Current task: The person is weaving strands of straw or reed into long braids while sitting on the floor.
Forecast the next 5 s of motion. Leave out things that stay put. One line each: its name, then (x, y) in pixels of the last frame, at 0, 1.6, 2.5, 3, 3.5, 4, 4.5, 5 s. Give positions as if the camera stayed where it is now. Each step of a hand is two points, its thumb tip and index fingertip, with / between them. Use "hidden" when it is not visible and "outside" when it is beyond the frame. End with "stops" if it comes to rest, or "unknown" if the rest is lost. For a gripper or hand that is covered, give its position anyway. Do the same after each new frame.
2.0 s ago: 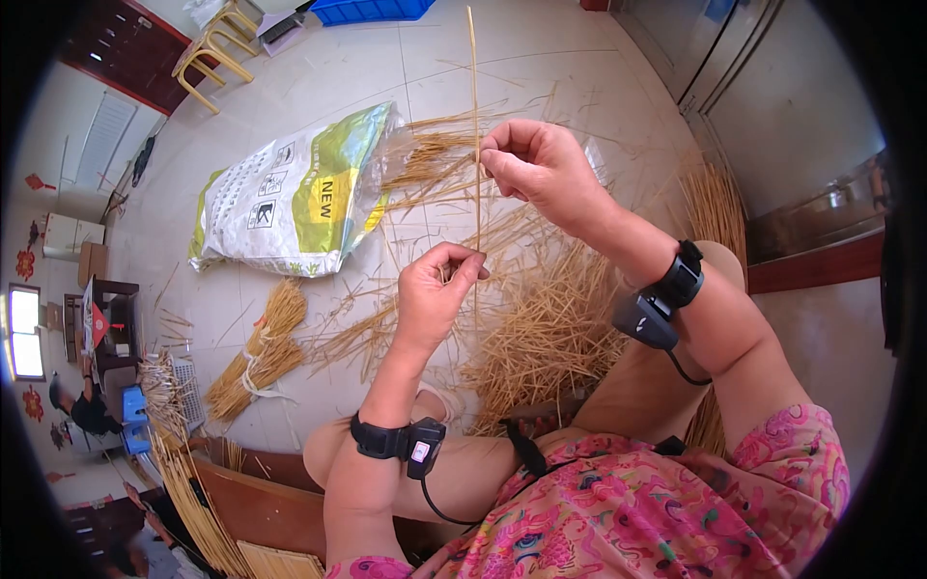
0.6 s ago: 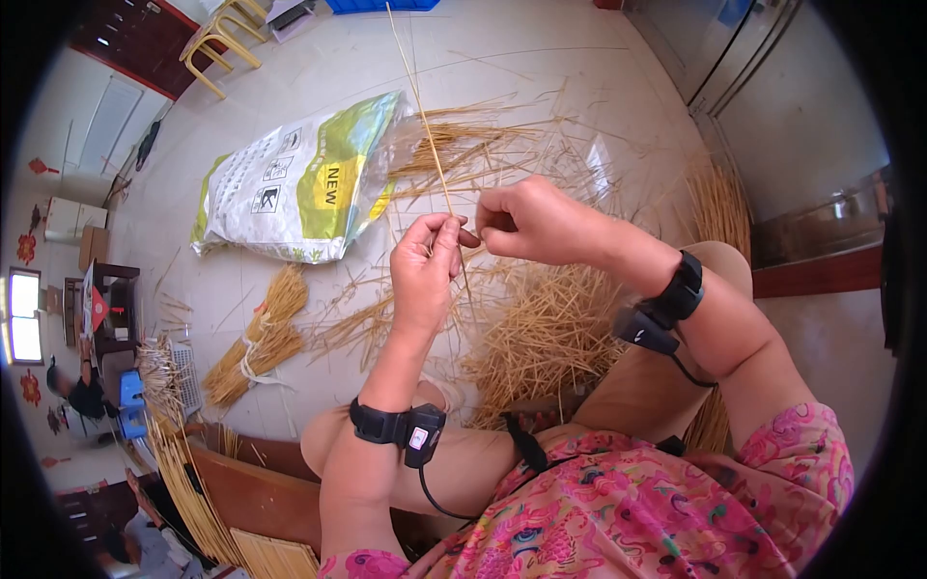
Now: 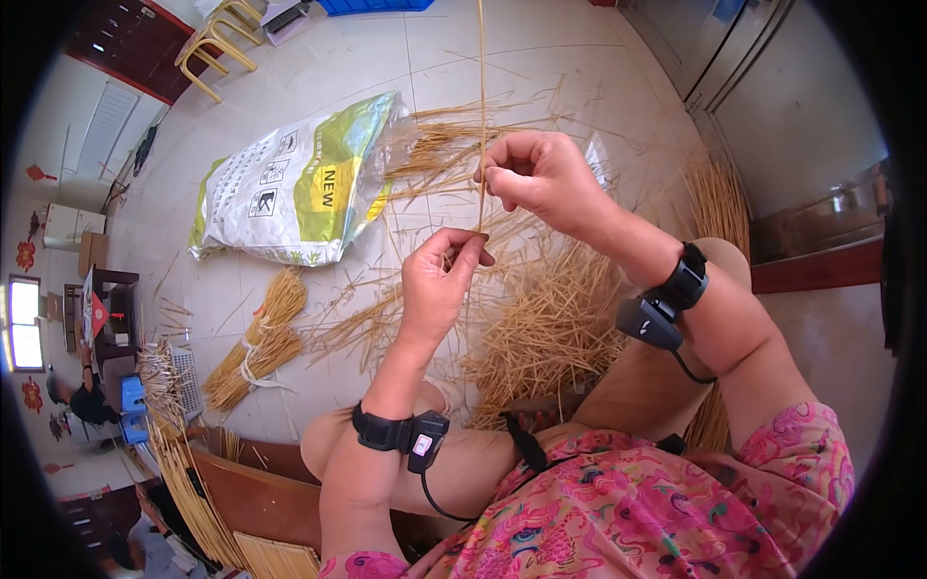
long straw stalk: (482, 152) (458, 324) (312, 215) (335, 200) (401, 181) (388, 181) (357, 191) (334, 207)
left hand: (479, 242)/(483, 240) (427, 223)/(440, 219) (293, 211)/(310, 204) (341, 205)/(353, 194) (422, 230)/(422, 225) (419, 226)/(420, 226) (381, 216)/(387, 215) (344, 215)/(349, 210)
right hand: (489, 176)/(486, 179) (461, 226)/(468, 246) (494, 244)/(488, 237) (436, 282)/(433, 272) (433, 244)/(437, 258) (438, 244)/(445, 256) (462, 217)/(464, 232) (435, 289)/(437, 283)

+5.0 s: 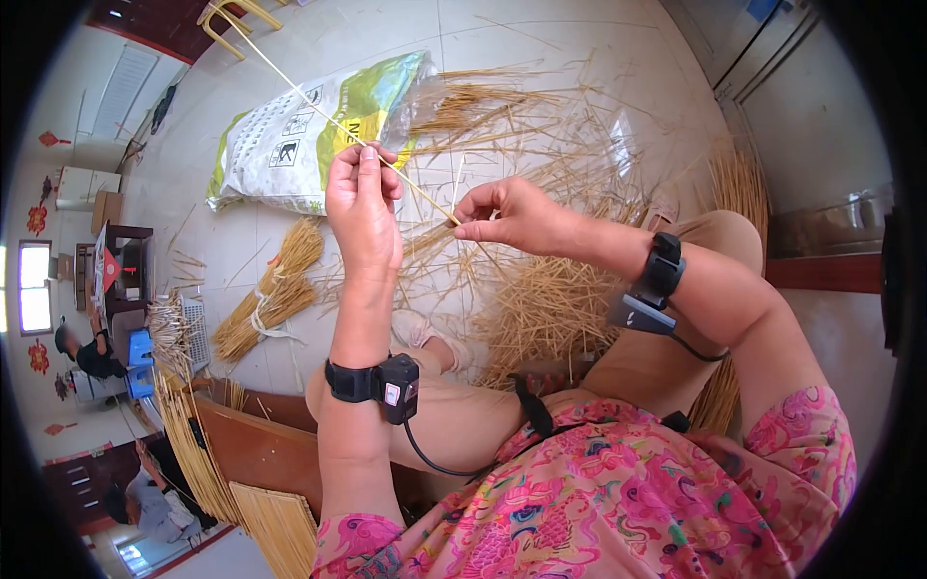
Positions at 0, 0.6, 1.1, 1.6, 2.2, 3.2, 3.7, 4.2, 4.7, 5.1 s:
long straw stalk: (362, 143) (416, 130) (433, 128) (433, 128) (409, 142) (402, 127) (416, 127) (373, 129) (428, 134) (431, 133)
left hand: (371, 150)/(377, 146) (457, 173)/(455, 173) (465, 178)/(464, 179) (469, 181)/(466, 180) (433, 167)/(437, 161) (433, 168)/(443, 156) (449, 171)/(459, 163) (404, 161)/(419, 147) (454, 171)/(454, 162) (458, 174)/(462, 170)
right hand: (457, 232)/(459, 227) (466, 199)/(470, 206) (473, 205)/(478, 211) (472, 199)/(478, 210) (496, 252)/(489, 239) (490, 225)/(493, 227) (474, 213)/(477, 216) (486, 217)/(493, 221) (473, 207)/(474, 211) (473, 202)/(477, 211)

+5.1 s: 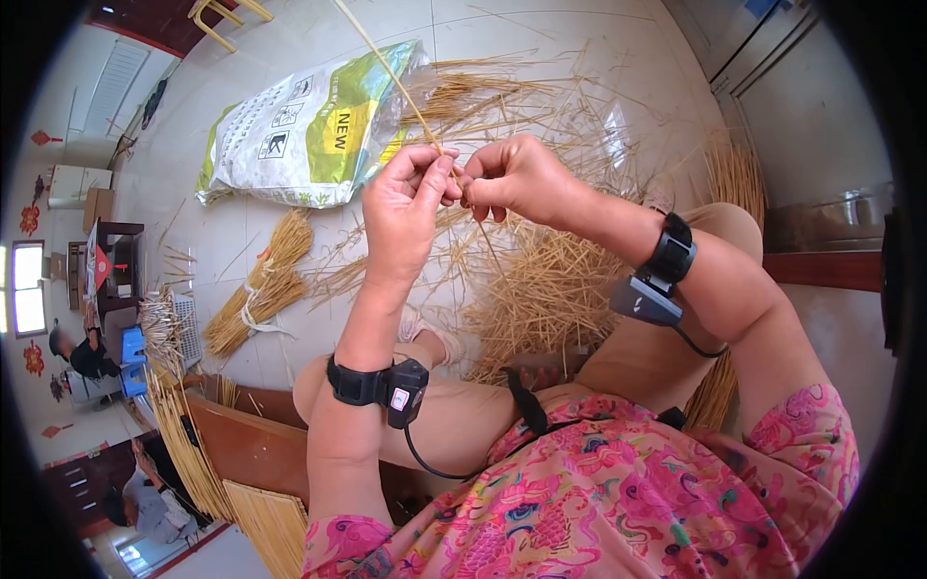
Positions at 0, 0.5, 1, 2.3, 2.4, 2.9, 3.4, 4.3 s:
long straw stalk: (420, 119) (430, 117) (423, 113) (333, 132) (325, 137) (461, 147) (513, 92) (532, 113)
left hand: (448, 162)/(453, 157) (458, 165)/(464, 160) (450, 161)/(454, 157) (355, 144)/(360, 138) (338, 143)/(341, 138) (347, 145)/(344, 136) (527, 196)/(524, 192) (509, 271)/(506, 253)
right hand: (464, 191)/(468, 201) (468, 187)/(475, 197) (462, 188)/(470, 198) (472, 266)/(476, 274) (476, 274)/(482, 282) (480, 190)/(475, 204) (519, 138)/(520, 151) (536, 92)/(528, 107)

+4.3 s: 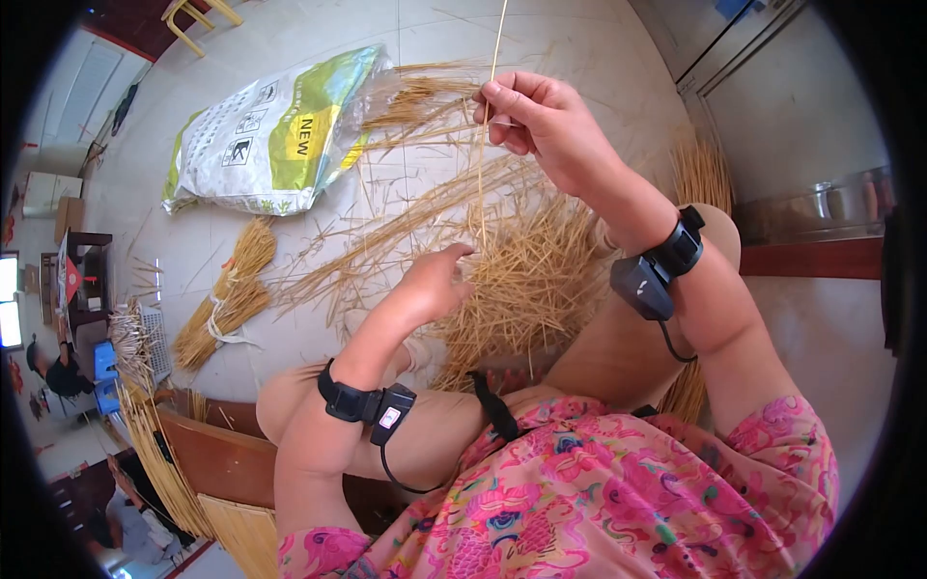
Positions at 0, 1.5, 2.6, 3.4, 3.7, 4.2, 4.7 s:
long straw stalk: (487, 109) (495, 95) (471, 80) (747, 150) hidden hidden hidden
left hand: (469, 273)/(465, 255) (466, 241)/(465, 243) (447, 186)/(432, 155) (402, 189)/(384, 160) (394, 217)/(381, 193) (389, 266)/(384, 260) (396, 274)/(395, 269)
right hand: (491, 88)/(483, 103) (505, 73)/(486, 83) (484, 123)/(476, 132) (757, 334)/(758, 328) (700, 428)/(701, 425) (719, 361)/(720, 355) (532, 188)/(521, 172)

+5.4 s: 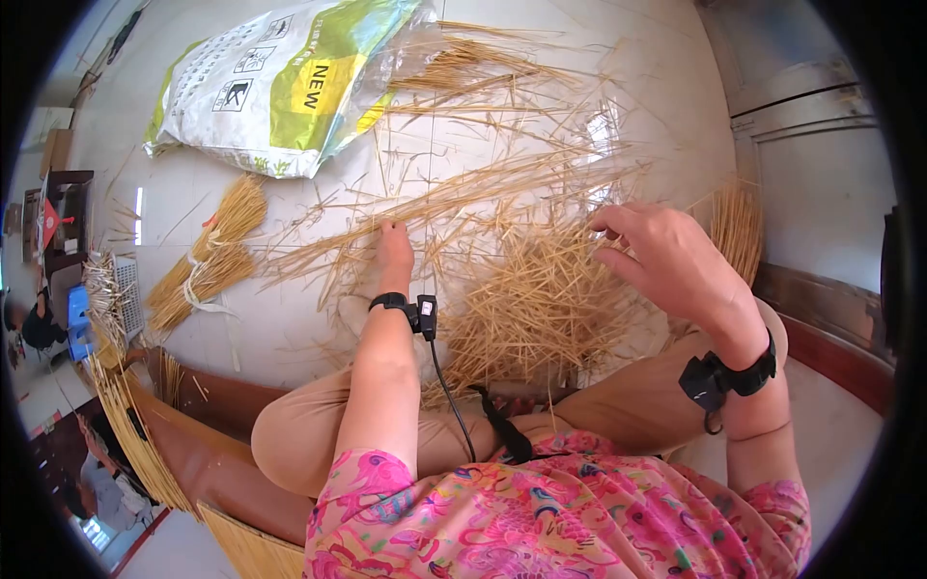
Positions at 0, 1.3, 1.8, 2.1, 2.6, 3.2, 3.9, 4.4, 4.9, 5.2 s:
long straw stalk: hidden (499, 155) (669, 144) (738, 133) (635, 136) (640, 151) (600, 147) (615, 157) (617, 161) (623, 164)
left hand: (402, 238)/(403, 230) (341, 222)/(343, 216) (552, 228)/(565, 222) (530, 302)/(537, 299) (550, 289)/(549, 289) (556, 298)/(548, 296) (544, 288)/(536, 290) (557, 297)/(547, 299) (563, 303)/(553, 304) (565, 305)/(556, 307)
right hand: (610, 249)/(615, 229) (627, 231)/(620, 222) (675, 124)/(649, 141) (767, 100)/(744, 106) (584, 245)/(577, 245) (633, 198)/(611, 208) (576, 276)/(570, 251) (598, 246)/(594, 246) (604, 241)/(602, 248) (610, 238)/(609, 245)

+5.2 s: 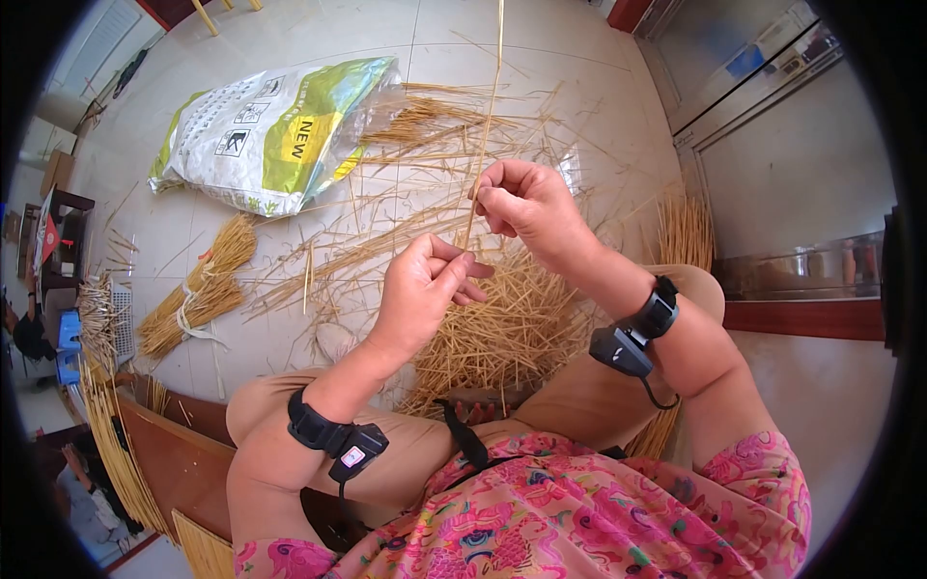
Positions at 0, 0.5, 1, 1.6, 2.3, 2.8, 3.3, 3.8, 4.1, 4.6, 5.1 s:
long straw stalk: (484, 142) (482, 142) (479, 144) (479, 144) (482, 141) (476, 141) (485, 141) (481, 142) (434, 137) (471, 139) (479, 140)
left hand: (465, 255)/(461, 260) (466, 257)/(462, 262) (467, 257)/(464, 264) (462, 252)/(464, 259) (463, 250)/(465, 260) (457, 242)/(460, 252) (461, 247)/(462, 260) (452, 242)/(456, 249) (428, 227)/(434, 235) (454, 241)/(464, 253) (451, 239)/(464, 251)
right hand: (479, 189)/(481, 197) (480, 190)/(479, 195) (478, 186)/(482, 193) (477, 202)/(479, 208) (475, 190)/(474, 199) (473, 210)/(474, 213) (479, 188)/(482, 198) (475, 230)/(480, 230) (470, 260)/(487, 263) (467, 215)/(468, 220) (472, 223)/(476, 229)

